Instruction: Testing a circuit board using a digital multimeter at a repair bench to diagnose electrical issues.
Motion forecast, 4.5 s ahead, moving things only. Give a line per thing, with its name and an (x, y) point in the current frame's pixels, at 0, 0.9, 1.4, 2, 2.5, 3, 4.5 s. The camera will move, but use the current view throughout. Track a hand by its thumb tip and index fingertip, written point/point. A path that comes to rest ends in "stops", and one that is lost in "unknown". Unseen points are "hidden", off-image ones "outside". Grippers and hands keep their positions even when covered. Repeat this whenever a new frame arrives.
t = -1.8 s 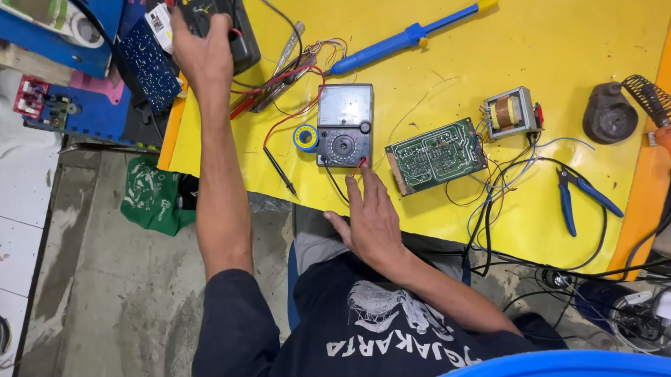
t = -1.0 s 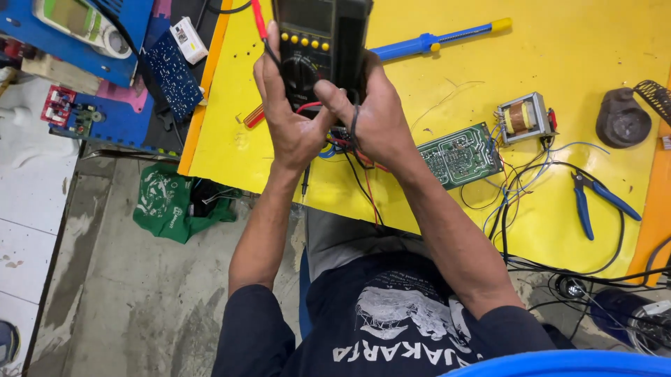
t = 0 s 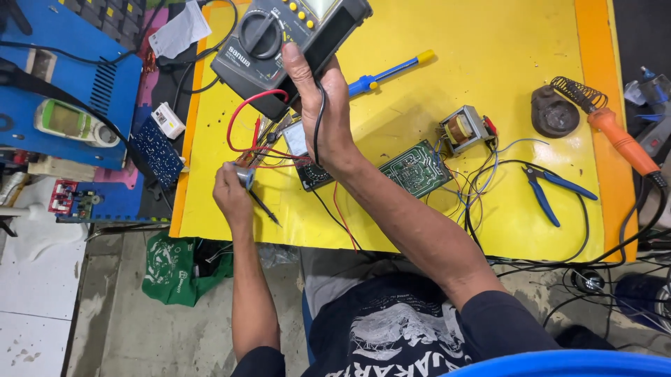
dark gray digital multimeter: (291, 34) (196, 141) (289, 212) (296, 219) (239, 214) (174, 201) (295, 153)
red test probe: (257, 133) hidden hidden hidden (286, 188) hidden hidden
left hand: (226, 166)/(244, 165) (238, 165)/(231, 171) (257, 179)/(236, 160) (277, 232)/(301, 221) (229, 232)/(232, 225) (198, 227)/(177, 211) (283, 148)/(287, 150)
right hand: (288, 48)/(289, 30) (251, 151)/(217, 153) (301, 199)/(297, 210) (302, 242)/(313, 222) (342, 280)/(320, 277) (353, 305)/(295, 309) (438, 348)/(432, 343)

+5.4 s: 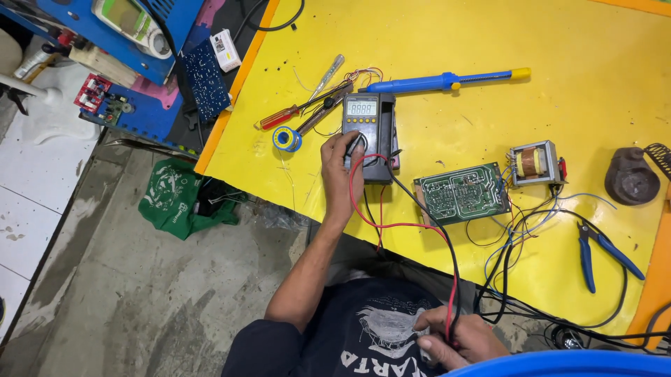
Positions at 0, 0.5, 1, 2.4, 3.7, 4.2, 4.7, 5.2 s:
dark gray digital multimeter: (368, 136) (364, 139) (367, 138) (368, 178) (366, 176) (368, 175) (378, 221) (371, 179)
analog multimeter: (395, 131) (395, 131) (391, 127) (367, 100) (367, 93) stops
red test probe: hidden (577, 329) (551, 318) (509, 306) (503, 285) (501, 296) (511, 294) (502, 294)
left hand: (359, 148)/(358, 135) (359, 155)/(330, 132) (359, 147)/(331, 129) (360, 187)/(340, 166) (393, 202)/(345, 158) (403, 184)/(357, 147) (391, 223)/(362, 179) (398, 185)/(354, 150)
right hand: (421, 341)/(414, 331) (472, 341)/(479, 328) (453, 346)/(456, 324) (425, 346)/(431, 323) (497, 317)/(486, 313) (438, 352)/(449, 341) (462, 341)/(461, 331) (460, 333)/(453, 336)

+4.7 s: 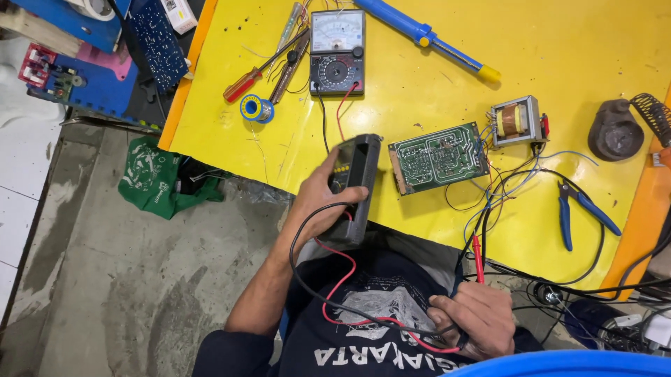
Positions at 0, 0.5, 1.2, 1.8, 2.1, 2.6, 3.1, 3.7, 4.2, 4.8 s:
dark gray digital multimeter: (351, 190) (345, 146) (347, 139) (354, 135) stops
red test probe: (478, 260) (471, 258) (480, 253) (467, 246) (464, 241) (450, 240) (412, 210) (392, 229) (397, 250) (386, 205)
black test probe: hidden hidden hidden hidden hidden hidden hidden (483, 233) (444, 237) (472, 234)
left hand: (363, 191)/(335, 146) (373, 151)/(325, 115) (317, 149)/(318, 144) (347, 147)/(343, 134) (350, 151)/(340, 134) (404, 248)/(428, 233) (427, 223)/(432, 210) (403, 233)/(402, 225) (415, 252)/(418, 233) (400, 209)/(401, 195)
right hand: (433, 307)/(434, 297) (431, 300)/(425, 303) (429, 296)/(427, 289) (415, 297)/(416, 286) (416, 300)/(413, 288) (400, 331)/(407, 299) (444, 315)/(422, 296) (491, 252)/(480, 221) (423, 243)/(430, 223) (462, 230)/(484, 204)

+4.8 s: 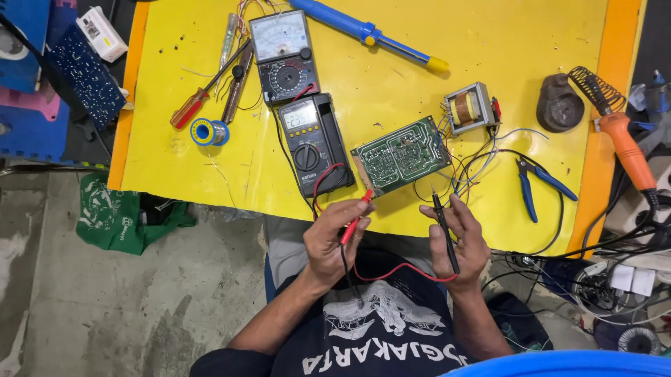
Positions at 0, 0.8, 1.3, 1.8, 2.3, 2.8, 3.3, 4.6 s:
red test probe: (356, 217) (397, 178) (409, 173) (411, 176) (398, 155) (393, 149) (405, 153) (370, 155)
black test probe: (445, 230) (480, 192) (473, 191) (475, 194) (475, 182) (475, 173) (477, 173) (472, 154)
left hand: (370, 218)/(369, 205) (410, 175)/(410, 159) (416, 172)/(423, 156) (418, 176)/(425, 162) (408, 156)/(414, 141) (404, 153)/(408, 138) (415, 158)/(421, 141) (383, 156)/(380, 136)
right hand: (435, 227)/(451, 199) (465, 177)/(475, 167) (457, 175)/(461, 166) (455, 175)/(461, 168) (458, 166)/(462, 157) (457, 156)/(463, 146) (458, 156)/(462, 145) (459, 137)/(457, 125)

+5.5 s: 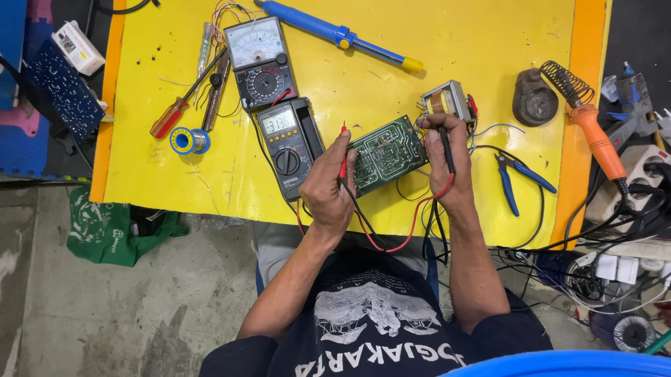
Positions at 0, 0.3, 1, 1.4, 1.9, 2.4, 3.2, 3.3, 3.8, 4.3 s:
red test probe: (343, 153) (346, 154) (388, 159) (389, 158) (391, 159) (391, 159) (391, 160) (391, 160) (390, 158) (378, 139)
black test probe: (447, 150) (447, 166) (441, 173) (440, 173) (439, 171) (439, 172) (439, 172) (439, 172) (440, 172) (435, 158)
left hand: (355, 154)/(350, 133) (358, 152)/(354, 133) (400, 153)/(403, 141) (401, 153)/(404, 143) (401, 153)/(404, 143) (401, 153)/(404, 144) (402, 153)/(403, 143) (401, 153)/(403, 143) (401, 154)/(405, 144) (390, 138)/(392, 126)
right hand: (433, 133)/(429, 120) (436, 144)/(435, 125) (420, 153)/(423, 142) (417, 153)/(420, 143) (415, 152)/(419, 142) (415, 153)/(418, 144) (415, 152)/(418, 143) (415, 152)/(418, 143) (417, 152)/(420, 142) (413, 140)/(415, 129)

